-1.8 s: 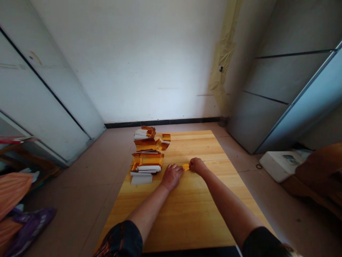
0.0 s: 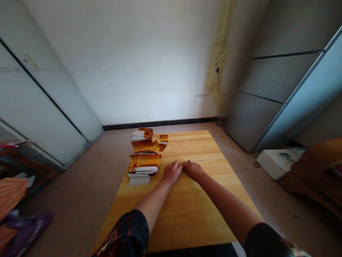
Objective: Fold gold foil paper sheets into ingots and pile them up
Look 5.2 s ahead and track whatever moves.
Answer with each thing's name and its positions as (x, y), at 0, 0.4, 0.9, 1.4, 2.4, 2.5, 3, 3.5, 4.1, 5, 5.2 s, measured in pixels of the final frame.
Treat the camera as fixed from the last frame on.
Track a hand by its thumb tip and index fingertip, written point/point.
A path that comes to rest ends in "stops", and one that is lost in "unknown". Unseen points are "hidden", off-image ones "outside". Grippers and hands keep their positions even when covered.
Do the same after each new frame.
folded gold foil paper ingot: (182, 165) (181, 165) (183, 166) (181, 166) (182, 167) (182, 167) (182, 167) (179, 167) (177, 167) stops
left hand: (180, 167)/(181, 169) (179, 167)/(180, 169) (181, 169)/(183, 169) (176, 175)/(181, 173) (176, 177)/(181, 172) (176, 176)/(181, 172) (177, 176)/(181, 172) (178, 171)/(180, 172) (174, 170)/(177, 169) (173, 173)/(176, 174) (173, 174)/(176, 173)
right hand: (185, 167)/(185, 166) (187, 169)/(185, 169) (188, 167)/(187, 168) (188, 167)/(187, 167) (189, 169)/(188, 167) (190, 169)/(189, 168) (198, 168)/(196, 167) (184, 167)/(181, 168) (178, 169)/(181, 167) stops

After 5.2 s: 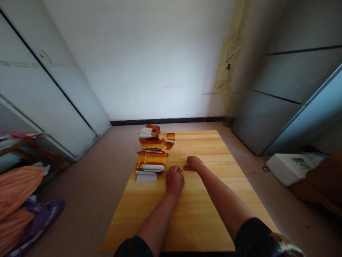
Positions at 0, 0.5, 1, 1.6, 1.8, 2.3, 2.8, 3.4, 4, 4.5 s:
folded gold foil paper ingot: (183, 169) (187, 168) (190, 167) (191, 168) (192, 168) (194, 168) (192, 167) (192, 166) (191, 166) (186, 163)
left hand: (180, 174)/(183, 173) (185, 171)/(185, 172) (186, 170)/(190, 170) (188, 168)/(190, 169) (189, 168)/(190, 169) (188, 169)/(190, 169) (189, 169)/(190, 165) (188, 168)/(189, 167) (188, 167)/(189, 169) (183, 166)/(183, 160)
right hand: (186, 169)/(187, 165) (191, 165)/(189, 163) (193, 163)/(191, 163) (193, 166)/(194, 166) unknown

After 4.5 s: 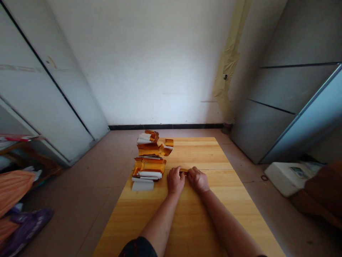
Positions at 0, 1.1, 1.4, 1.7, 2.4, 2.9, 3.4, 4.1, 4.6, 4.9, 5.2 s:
folded gold foil paper ingot: (184, 171) (184, 173) (185, 172) (184, 173) (184, 172) (183, 171) (185, 170) (185, 169) (206, 153) (210, 146) (211, 141)
right hand: (190, 172)/(190, 175) (190, 171)/(190, 174) (191, 170)/(190, 174) (190, 171)/(189, 175) (190, 171)/(189, 174) (190, 171)/(189, 174) (193, 174)/(192, 173) (194, 171)/(194, 170) (213, 157)/(214, 156) (216, 148)/(216, 147) (217, 143)/(217, 142)

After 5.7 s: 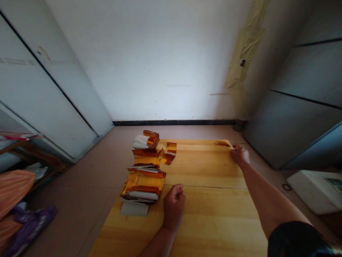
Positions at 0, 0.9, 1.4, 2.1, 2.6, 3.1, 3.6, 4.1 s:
gold foil sheet with white back: (145, 181) (145, 181) (145, 181) (145, 181) (145, 187) (148, 183) (165, 195) (199, 217)
left hand: (183, 192)/(183, 188) (118, 201)/(118, 192) (119, 207)/(120, 213) (117, 208)/(117, 198) (142, 202)/(143, 206) (144, 198)/(147, 199) (156, 222)/(155, 217) (190, 245)/(188, 232)
right hand: (233, 150)/(231, 147) (237, 184)/(239, 179) (248, 190)/(255, 191) (253, 198)/(261, 197) (254, 198)/(262, 198) (254, 199)/(262, 200) (253, 200)/(255, 192) (209, 222)/(204, 207)

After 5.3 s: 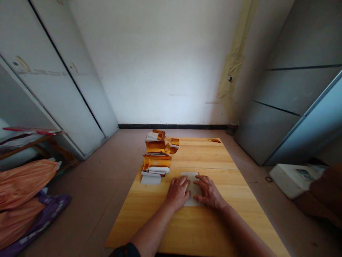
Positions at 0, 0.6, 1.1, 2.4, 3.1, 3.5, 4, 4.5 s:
gold foil sheet with white back: (192, 188) (191, 181) stops
left hand: (189, 192)/(192, 181) (188, 189)/(190, 184) (185, 180)/(185, 180) (185, 180)/(186, 176) (185, 181)/(185, 175) (186, 181)/(185, 173) (186, 181)/(187, 173) (187, 181)/(189, 179)
right hand: (194, 196)/(193, 183) (195, 189)/(194, 192) (197, 178)/(196, 177) (194, 173)/(195, 175) (195, 173)/(195, 175) (195, 173)/(195, 175) (196, 174)/(196, 172) (198, 174)/(198, 174)

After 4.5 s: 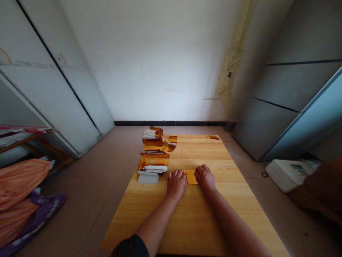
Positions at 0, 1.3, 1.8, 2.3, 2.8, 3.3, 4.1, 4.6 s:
left hand: (186, 180)/(187, 177) (186, 187)/(187, 176) (186, 185)/(186, 176) (186, 185)/(186, 178) (183, 176)/(184, 175) (182, 174)/(183, 165) (183, 174)/(185, 174) (182, 175)/(184, 176)
right hand: (197, 172)/(196, 172) (196, 185)/(193, 182) (195, 183)/(193, 181) (195, 180)/(193, 180) (194, 174)/(192, 174) (193, 172)/(193, 170) (194, 173)/(194, 174) (193, 174)/(195, 175)

